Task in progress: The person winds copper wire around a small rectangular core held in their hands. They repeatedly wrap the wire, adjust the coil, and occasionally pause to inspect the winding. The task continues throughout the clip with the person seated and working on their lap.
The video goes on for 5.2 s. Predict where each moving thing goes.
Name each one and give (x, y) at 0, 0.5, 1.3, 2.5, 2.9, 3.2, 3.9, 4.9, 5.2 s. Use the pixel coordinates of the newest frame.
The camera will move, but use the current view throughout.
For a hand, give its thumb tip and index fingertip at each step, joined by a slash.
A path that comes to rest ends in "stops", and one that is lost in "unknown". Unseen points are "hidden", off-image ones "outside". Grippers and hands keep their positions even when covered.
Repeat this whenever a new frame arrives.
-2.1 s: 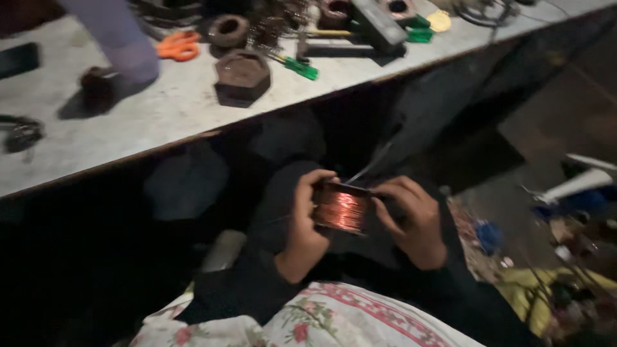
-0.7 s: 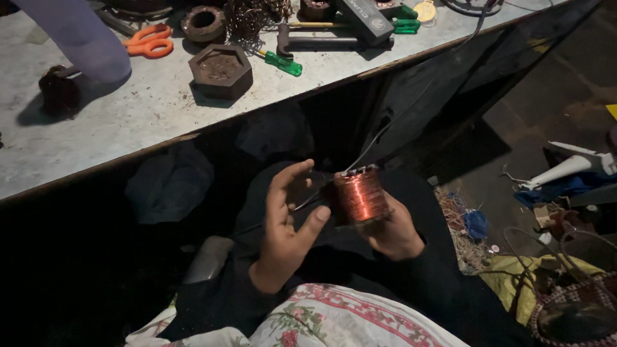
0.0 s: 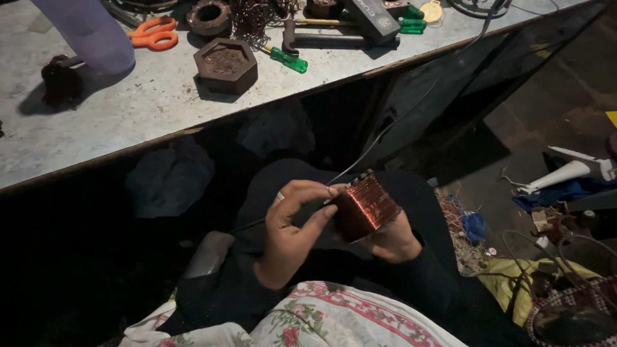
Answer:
copper wire coil on rectangular core: (364, 206) (358, 208) (356, 211) (348, 196) (348, 198) (344, 201) (355, 227) (366, 218) (361, 216)
left hand: (333, 208)/(331, 195) (324, 218)/(336, 193) (338, 213)/(340, 203) (311, 196)/(336, 193) (344, 228)/(350, 214) (344, 221)/(348, 216) (353, 232)/(349, 234) (364, 252)/(356, 238) (367, 255)/(350, 244)
right hand: (365, 194)/(338, 189) (363, 194)/(336, 194) (347, 202)/(333, 205) (364, 229)/(371, 166) (377, 220)/(361, 168) (401, 185)/(347, 166) (365, 188)/(363, 189) (380, 195)/(376, 194) (376, 193)/(372, 192)

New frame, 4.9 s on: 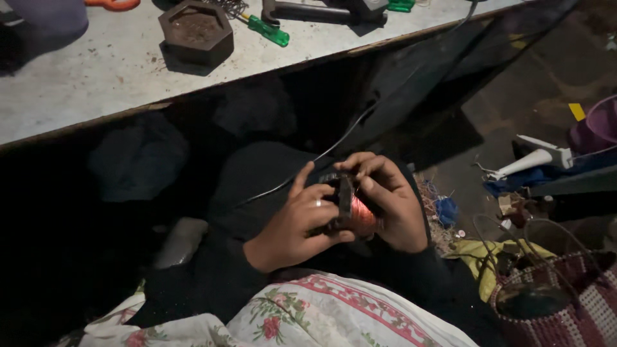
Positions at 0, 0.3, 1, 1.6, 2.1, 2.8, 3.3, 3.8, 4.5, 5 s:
copper wire coil on rectangular core: (353, 206) (348, 204) (342, 206) (311, 231) (289, 207) (299, 195) (298, 198) (300, 196) (303, 192) (303, 187)
left hand: (350, 241)/(342, 227) (353, 244)/(336, 233) (342, 241)/(330, 232) (297, 240)/(309, 224) (278, 216)/(289, 207) (286, 185)/(292, 169) (280, 180)/(293, 172) (285, 181)/(293, 170) (288, 179)/(300, 176) (293, 184)/(305, 172)
right hand: (367, 183)/(363, 182) (364, 181)/(359, 180) (351, 187)/(339, 175) (327, 194)/(317, 195) (339, 178)/(284, 178) (309, 227)/(304, 162) (302, 223)/(295, 176) (303, 203)/(297, 178) (308, 189)/(311, 175) (305, 184)/(321, 178)

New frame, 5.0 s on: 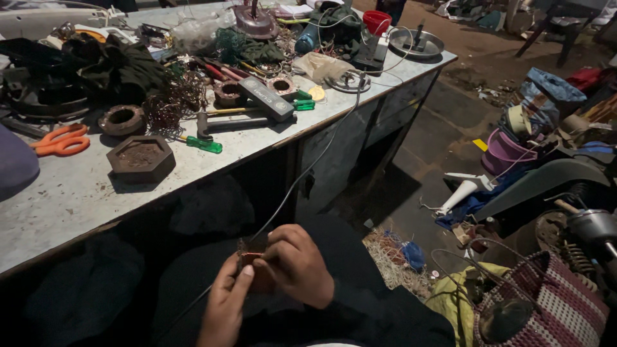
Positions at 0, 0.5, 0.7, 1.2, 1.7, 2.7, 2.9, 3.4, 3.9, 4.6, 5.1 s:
copper wire coil on rectangular core: (255, 267) (236, 260) (229, 261) (229, 258) (231, 249) (256, 263) (259, 264) (263, 268) (266, 280) (273, 308) (274, 303)
left hand: (247, 267)/(257, 253) (228, 263)/(240, 251) (220, 262)/(234, 251) (220, 264)/(232, 247) (232, 260)/(235, 245) (268, 289)/(265, 274) (279, 287)/(270, 273) (278, 290)/(263, 272) (277, 292)/(258, 273) (268, 311)/(257, 293) (263, 303)/(260, 272)
right hand: (256, 263)/(268, 254) (242, 283)/(238, 271) (242, 290)/(227, 267) (247, 291)/(228, 264) (236, 291)/(221, 269) (280, 280)/(264, 270) (284, 278)/(273, 270) (295, 278)/(269, 273) (288, 274)/(282, 270) (286, 285)/(273, 274) (278, 273)/(268, 269)

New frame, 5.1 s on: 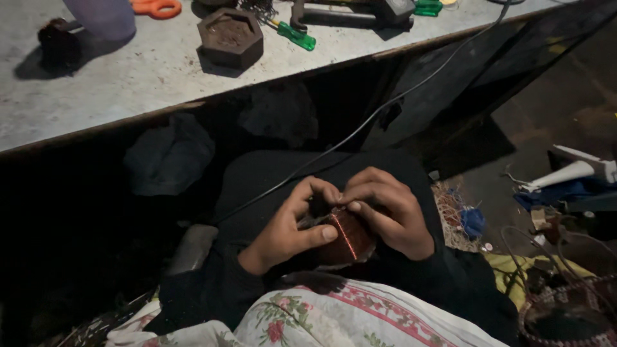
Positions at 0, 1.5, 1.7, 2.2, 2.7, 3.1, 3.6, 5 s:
copper wire coil on rectangular core: (341, 236) (213, 216) (188, 226) (171, 239) (160, 250) (171, 250) (168, 265) (164, 260)
green-handled screwdriver: (289, 33) (285, 37) (279, 34) (226, 154) (204, 228) (208, 227) (199, 235) (190, 233)
left hand: (332, 234)/(333, 200) (218, 224)/(185, 181) (202, 234)/(150, 192) (203, 260)/(116, 208) (196, 267)/(101, 221) (207, 268)/(123, 220) (186, 288)/(139, 224) (194, 279)/(120, 233)
right hand: (352, 208)/(344, 202) (284, 39)/(286, 32) (288, 32)/(292, 34) (255, 158)/(223, 134) (256, 222)/(206, 214) (264, 207)/(209, 217) (239, 239)/(194, 227) (237, 223)/(191, 223)

